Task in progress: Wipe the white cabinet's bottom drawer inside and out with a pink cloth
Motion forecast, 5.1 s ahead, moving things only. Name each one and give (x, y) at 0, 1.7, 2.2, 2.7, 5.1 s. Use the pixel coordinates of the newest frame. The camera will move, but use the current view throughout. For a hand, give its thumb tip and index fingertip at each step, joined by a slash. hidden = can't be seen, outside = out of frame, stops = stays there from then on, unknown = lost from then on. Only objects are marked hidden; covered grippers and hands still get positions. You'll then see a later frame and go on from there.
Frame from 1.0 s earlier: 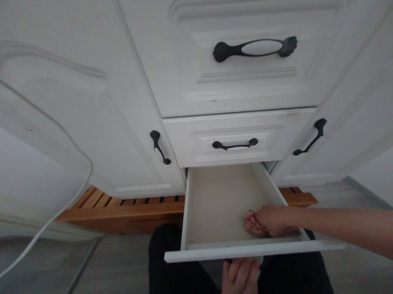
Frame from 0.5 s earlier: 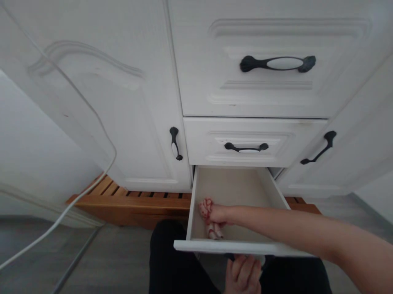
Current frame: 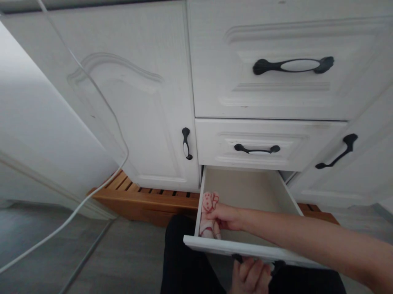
pink cloth: (209, 214) hidden (301, 258) (284, 179) (202, 197)
white drawer with black handle: (255, 252) (250, 220) (242, 182) stops
left hand: (260, 274)/(264, 268) (247, 238)/(253, 229) (237, 197)/(245, 183) (225, 248)/(229, 225) (230, 271)/(232, 261)

